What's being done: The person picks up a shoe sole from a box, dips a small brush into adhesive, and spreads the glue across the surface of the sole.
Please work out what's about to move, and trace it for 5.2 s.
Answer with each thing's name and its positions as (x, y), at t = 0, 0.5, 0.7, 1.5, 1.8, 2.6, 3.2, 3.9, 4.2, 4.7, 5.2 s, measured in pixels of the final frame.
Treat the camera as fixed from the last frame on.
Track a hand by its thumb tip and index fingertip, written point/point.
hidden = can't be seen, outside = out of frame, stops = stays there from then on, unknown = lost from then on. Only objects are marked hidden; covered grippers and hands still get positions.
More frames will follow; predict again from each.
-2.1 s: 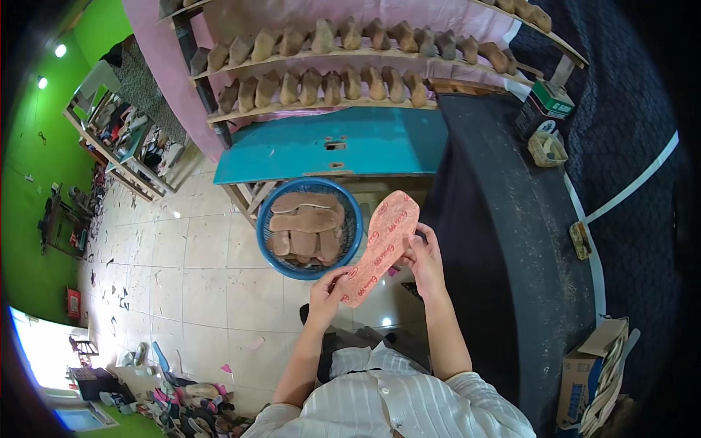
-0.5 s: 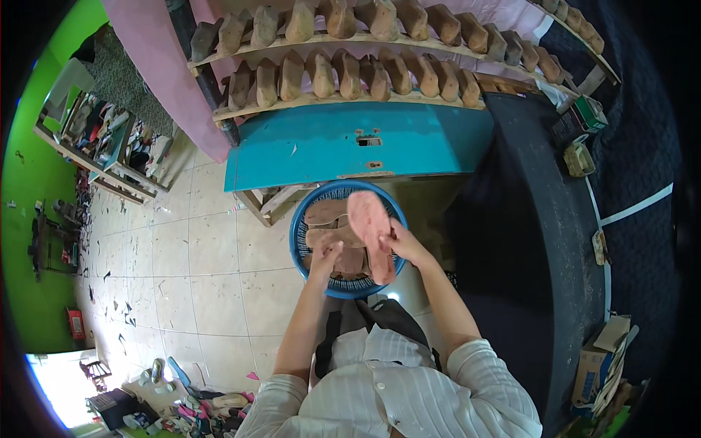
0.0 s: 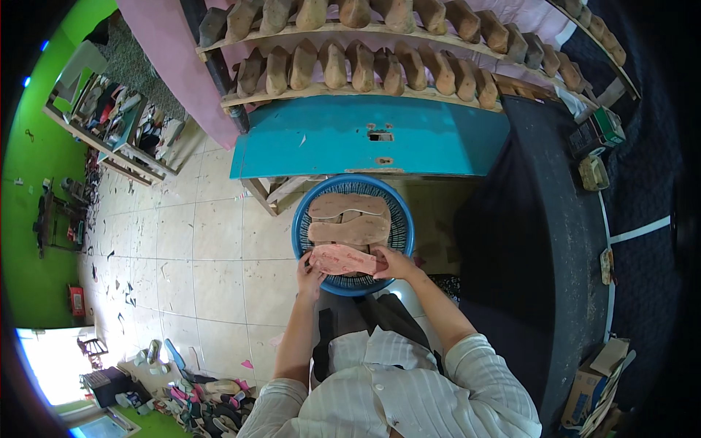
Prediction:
tan shoe sole: hidden hidden hidden hidden hidden hidden hidden (612, 379) (612, 379) (613, 384) (607, 317)
left hand: (320, 260)/(313, 251) (317, 267)/(308, 260) (320, 269)/(309, 263) (332, 272)/(334, 253) (328, 270)/(332, 253) (328, 255)/(328, 250) (489, 340)/(493, 338) (565, 364)/(570, 364) (583, 348)/(587, 348) (576, 347)/(580, 345) (601, 293)/(601, 299)
right hand: (376, 277)/(374, 249) (374, 276)/(372, 251) (375, 275)/(372, 252) (374, 272)/(367, 252) (373, 270)/(368, 251) (412, 290)/(418, 288) (506, 393)/(511, 395) (579, 406)/(584, 407) (608, 384)/(616, 390) (604, 390)/(613, 395) (589, 344)/(604, 342)

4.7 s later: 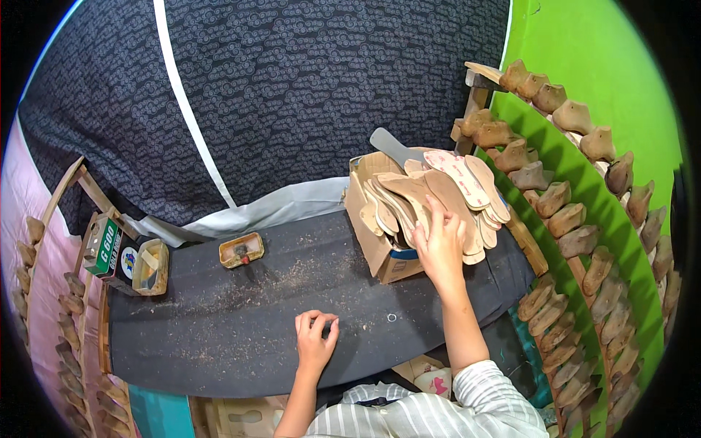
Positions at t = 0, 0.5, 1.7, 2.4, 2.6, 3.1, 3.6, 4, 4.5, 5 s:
tan shoe sole: (414, 197) (285, 290) (230, 310) (231, 310) (237, 315) (234, 316) (236, 315) (231, 313) stops
red-handled glue brush: (243, 254) (243, 254) (250, 253) (212, 280) (201, 297) (202, 302) (202, 295) (203, 310) (205, 295) (205, 289)
left hand: (335, 323)/(333, 319) (250, 317)/(268, 291) (198, 308)/(225, 287) (202, 314)/(232, 293) (208, 319)/(228, 298) (207, 318)/(229, 298) (209, 320)/(230, 298) (205, 322)/(229, 303) (199, 321)/(216, 299) (195, 320)/(222, 297)
right hand: (420, 228)/(433, 199) (317, 340)/(315, 310) (258, 262)/(254, 247) (230, 289)/(215, 274) (215, 310)/(204, 296) (215, 313)/(204, 298) (216, 309)/(205, 293) (220, 323)/(205, 307) (221, 309)/(205, 296) (219, 304)/(208, 291)

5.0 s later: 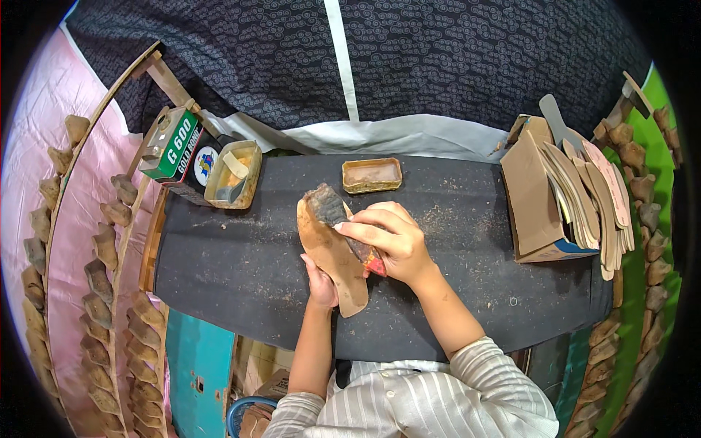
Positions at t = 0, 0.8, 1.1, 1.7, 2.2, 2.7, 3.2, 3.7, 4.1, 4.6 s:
tan shoe sole: (334, 253) (335, 254) (334, 254) (329, 251) (327, 250) (325, 252) (325, 248) (319, 242) (316, 243) (314, 240)
red-handled glue brush: (346, 229) (351, 233) (359, 238) (367, 237) (373, 232) (371, 244) (402, 179) (398, 185) (336, 248) (322, 262)
left hand: (291, 255)/(334, 229) (288, 256)/(336, 234) (292, 253)/(341, 231) (291, 252)/(343, 232) (290, 253)/(342, 231) (286, 252)/(339, 231) (292, 247)/(331, 222) (292, 247)/(327, 221) stops
right hand: (353, 250)/(347, 231) (357, 251)/(350, 234) (362, 255)/(355, 237) (373, 247)/(362, 230) (375, 239)/(364, 222) (371, 249)/(364, 235) (410, 188)/(400, 172) (410, 195)/(396, 177) (348, 258)/(334, 240) (334, 278)/(319, 259)

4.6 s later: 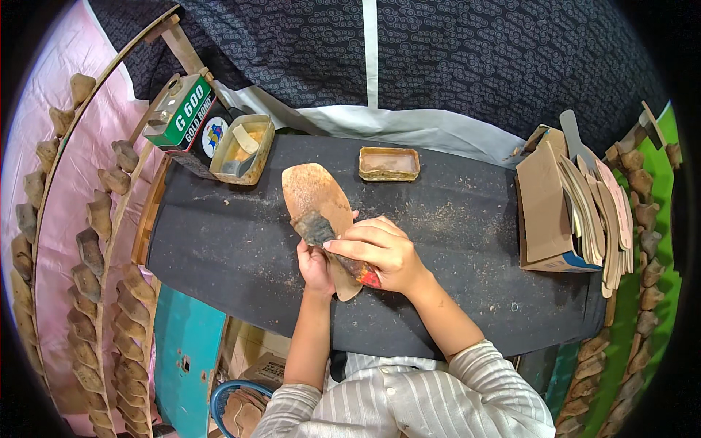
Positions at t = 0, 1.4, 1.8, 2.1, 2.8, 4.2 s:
tan shoe sole: (322, 224) (304, 228) (302, 227) (302, 225) (324, 227) (315, 217)
red-handled glue brush: (335, 249) (336, 264) (334, 264) (338, 266) (421, 170) (413, 171)
left hand: (305, 232)/(334, 208) (280, 233)/(314, 204) (279, 232)/(315, 204) (277, 232)/(311, 203) (301, 227)/(328, 202) (298, 226)/(327, 202)
right hand: (346, 266)/(333, 245) (358, 268)/(333, 261) (356, 270)/(331, 265) (355, 272)/(334, 267) (430, 178)/(423, 162) (413, 178)/(413, 165)

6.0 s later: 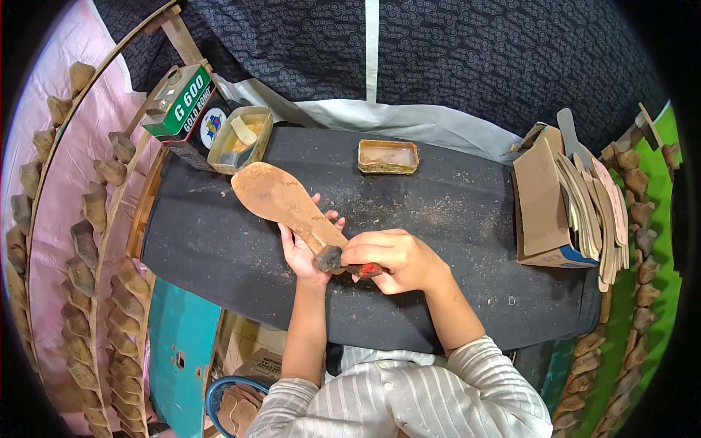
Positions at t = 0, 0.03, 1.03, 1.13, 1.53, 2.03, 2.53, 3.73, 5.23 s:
tan shoe sole: (289, 211) (288, 211) (289, 214) (288, 213) (291, 214) (294, 211) (301, 209) (290, 219) (325, 206)
red-handled glue brush: (347, 264) (347, 262) (353, 262) (347, 260) (353, 266) (357, 250) (357, 248) (360, 267) (412, 166)
left hand: (277, 224)/(306, 196) (276, 224)/(306, 196) (275, 223)/(306, 195) (275, 222)/(306, 194) (271, 225)/(298, 194) (278, 224)/(302, 194) (287, 221)/(317, 194) (271, 227)/(288, 197) (303, 225)/(343, 203)
right hand: (365, 271)/(345, 261) (367, 271)/(345, 260) (379, 271)/(352, 264) (374, 269)/(349, 262) (377, 274)/(352, 265) (381, 260)/(357, 250) (382, 262)/(358, 250) (378, 273)/(361, 267) (422, 174)/(416, 160)

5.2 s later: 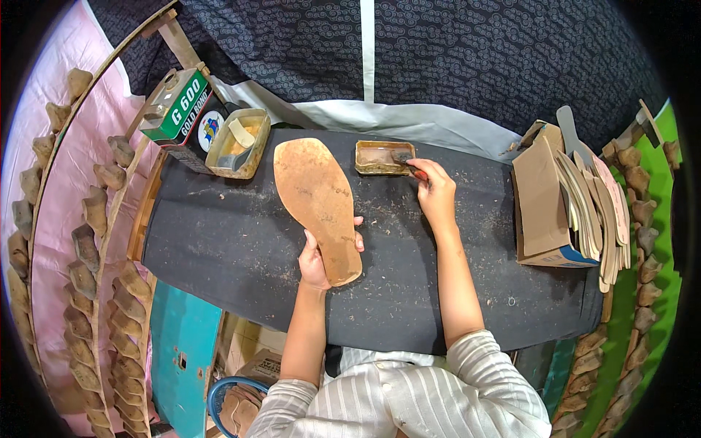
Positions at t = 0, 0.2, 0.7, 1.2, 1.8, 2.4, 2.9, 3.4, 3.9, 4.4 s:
tan shoe sole: (322, 208) (322, 209) (338, 210) (345, 213) (329, 210) (322, 209) (321, 209) (320, 208) (311, 208) (308, 206)
red-handled glue brush: (410, 166) (415, 166) (384, 190) (392, 197) (390, 215) (379, 228) (372, 231) (360, 245) (363, 243) (412, 159)
left hand: (300, 228)/(340, 206) (302, 227)/(340, 206) (318, 227)/(350, 210) (329, 232)/(353, 210) (310, 226)/(343, 208) (305, 224)/(330, 206) (305, 224)/(326, 204) (304, 223)/(328, 204) (294, 223)/(324, 202) (291, 225)/(323, 200)
right hand: (419, 175)/(413, 160) (424, 173)/(417, 158) (398, 208)/(394, 191) (408, 215)/(401, 198) (413, 228)/(396, 206) (400, 239)/(381, 220) (388, 242)/(373, 225) (383, 259)/(356, 246) (390, 254)/(362, 242) (425, 168)/(415, 153)

